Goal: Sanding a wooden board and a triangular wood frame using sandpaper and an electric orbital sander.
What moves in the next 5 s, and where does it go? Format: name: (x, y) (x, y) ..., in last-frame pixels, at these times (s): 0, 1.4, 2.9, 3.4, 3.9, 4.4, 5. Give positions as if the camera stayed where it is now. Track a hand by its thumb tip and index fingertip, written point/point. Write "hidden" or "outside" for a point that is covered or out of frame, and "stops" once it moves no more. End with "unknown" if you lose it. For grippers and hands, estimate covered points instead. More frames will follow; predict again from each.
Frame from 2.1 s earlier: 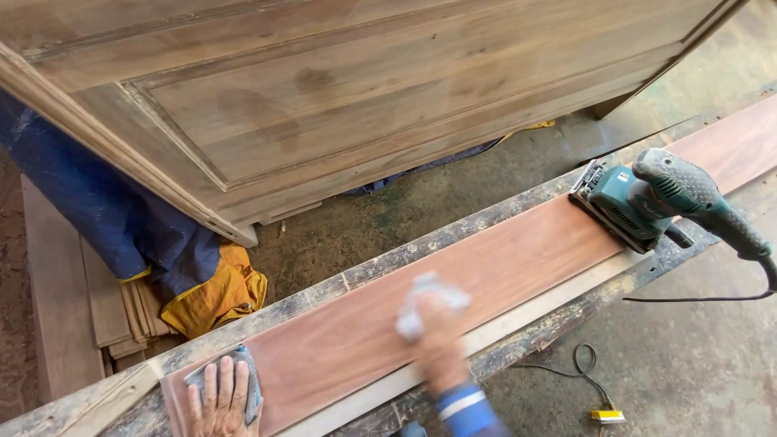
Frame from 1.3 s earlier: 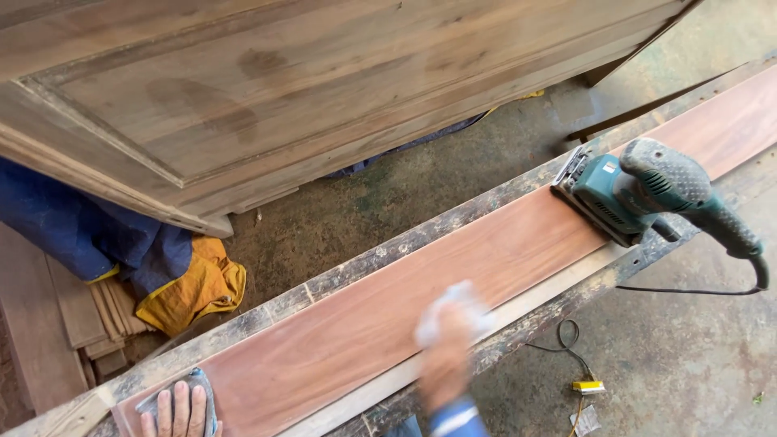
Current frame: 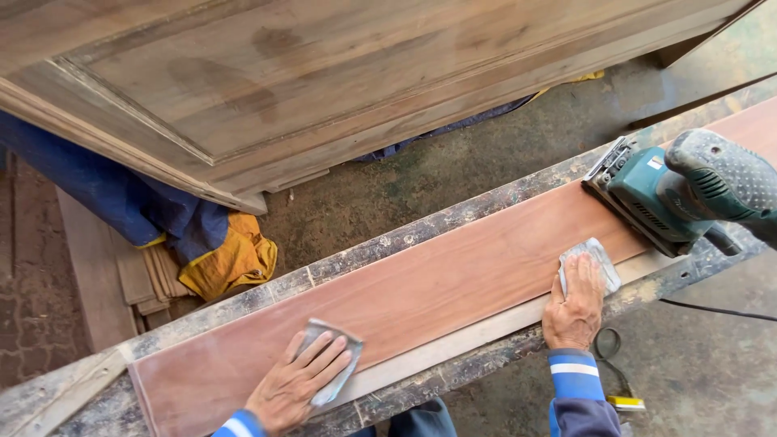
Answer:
folded grey sandpaper: (325, 362) (298, 373) (308, 328) (286, 343) (286, 339) (382, 316) (302, 338)
folded pale blue-white sandpaper: (588, 268) (332, 311) (465, 261) (508, 244) (527, 235) (548, 250) (399, 335)
left hand: (327, 390)/(350, 353) (293, 395)/(315, 380) (304, 348)/(327, 328) (278, 366)/(301, 345) (281, 360)/(302, 340) (367, 334)/(408, 314) (297, 363)/(320, 346)
right hand: (555, 277)/(568, 256) (336, 335)/(312, 311) (442, 273)/(456, 250) (482, 248)/(494, 230) (507, 241)/(513, 221) (532, 253)/(527, 247) (376, 353)/(383, 327)

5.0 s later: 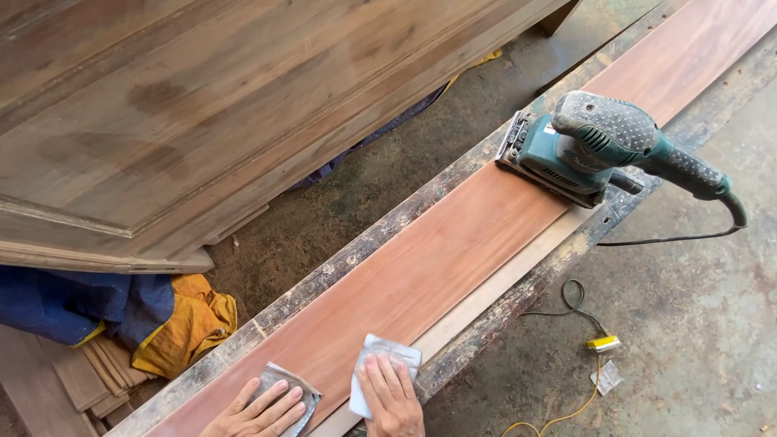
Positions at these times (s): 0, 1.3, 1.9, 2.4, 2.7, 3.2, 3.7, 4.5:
folded grey sandpaper: (284, 399) (271, 395) (270, 389) (272, 388) (270, 384) (445, 251) (374, 329) (287, 371)
folded pale blue-white sandpaper: (384, 373) (507, 252) (475, 207) (402, 245) (387, 247) (521, 218) (524, 214) (454, 307)
left hand: (285, 427)/(304, 404) (273, 420)/(289, 403) (264, 408)/(285, 391) (261, 415)/(286, 400) (263, 411)/(289, 395) (434, 275)/(466, 241) (364, 355)/(397, 322) (287, 395)/(304, 373)
right hand: (364, 398)/(366, 369) (484, 260)/(485, 256) (454, 224)/(447, 209) (379, 279)/(375, 248) (389, 284)/(378, 252) (499, 234)/(503, 210) (499, 230)/(504, 208) (442, 319)/(441, 300)

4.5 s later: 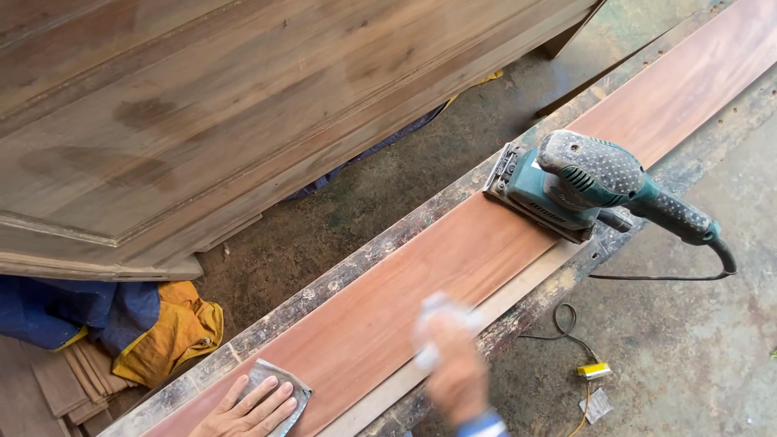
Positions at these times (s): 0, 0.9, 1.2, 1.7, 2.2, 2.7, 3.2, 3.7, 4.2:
folded grey sandpaper: (273, 397) (278, 402) (310, 393) (447, 335) (477, 306) outside outside outside outside
folded pale blue-white sandpaper: (444, 329) (406, 381) (550, 249) (544, 252) (543, 252) (357, 406) (315, 417) (357, 328) (439, 260)
left hand: (272, 423)/(291, 399) (274, 429)/(294, 403) (307, 416)/(329, 394) (436, 356)/(467, 321) (464, 331)/(494, 300) outside outside outside outside
right hand: (432, 341)/(431, 322) (392, 399)/(391, 375) (525, 263)/(528, 243) (522, 264)/(526, 241) (520, 266)/(523, 244) (355, 424)/(344, 402) (348, 435)/(338, 410) (342, 357)/(347, 313) (399, 297)/(396, 273)

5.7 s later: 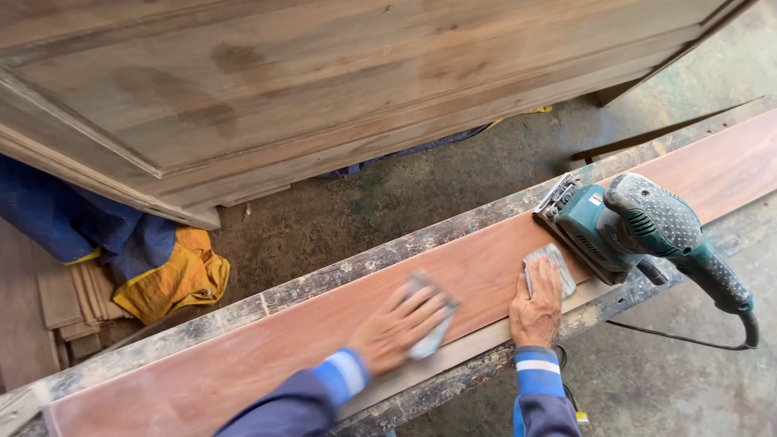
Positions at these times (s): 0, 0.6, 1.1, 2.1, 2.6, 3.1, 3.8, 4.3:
folded grey sandpaper: (426, 316) (233, 414) (206, 434) (185, 425) (377, 341) (215, 434) outside outside
folded pale blue-white sandpaper: (548, 272) (549, 279) (304, 413) (282, 401) (512, 319) (357, 382) (465, 354) (432, 336)
left hand: (416, 330)/(445, 305) outside/(244, 409) outside/(229, 430) outside/(205, 420) (374, 366)/(391, 335) outside/(235, 428) outside/(223, 433) outside
right hand: (520, 277)/(528, 259) (531, 290)/(527, 271) outside/(284, 408) (274, 428)/(272, 393) (491, 314)/(501, 299) (342, 403)/(344, 376) (422, 364)/(425, 343) (415, 351)/(409, 332)

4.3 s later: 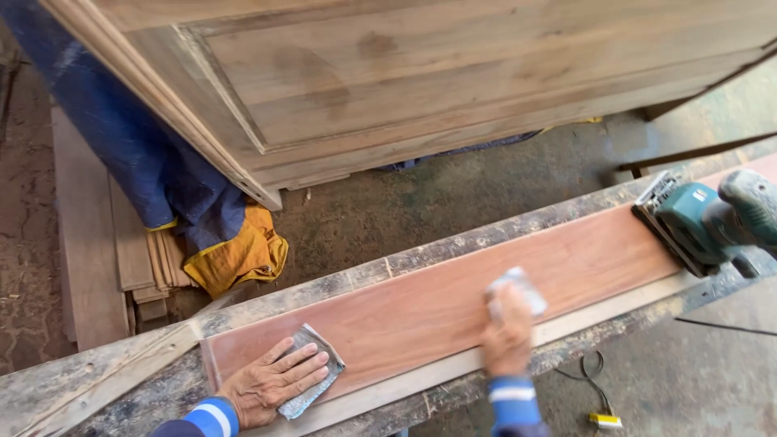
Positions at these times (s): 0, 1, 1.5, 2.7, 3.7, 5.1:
folded grey sandpaper: (308, 370) (327, 357) (533, 242) (298, 344) (427, 345) hidden
folded pale blue-white sandpaper: (515, 295) (413, 312) (577, 282) (396, 370) (609, 248) (334, 321)
left hand: (296, 390)/(325, 369) (313, 385)/(345, 358) (525, 265)/(548, 240) (308, 364)/(312, 324) (455, 355)/(426, 327) unknown
right hand: (498, 308)/(491, 292) (409, 327)/(399, 308) (554, 289)/(562, 272) (389, 390)/(379, 366) (605, 282)/(600, 267) (358, 331)/(326, 341)

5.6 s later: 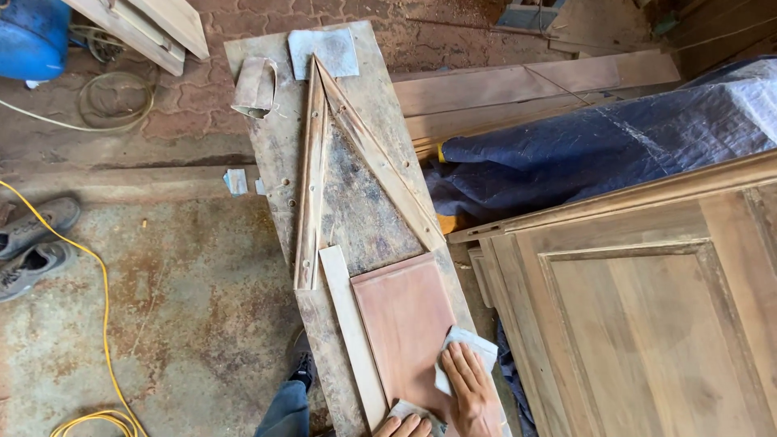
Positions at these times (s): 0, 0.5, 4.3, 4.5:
folded pale blue-white sandpaper: (465, 358) (448, 371) (404, 307) (418, 305)
right hand: (449, 378)/(445, 345) (435, 388)/(430, 356) (381, 332)/(385, 303) (404, 337)/(403, 301)

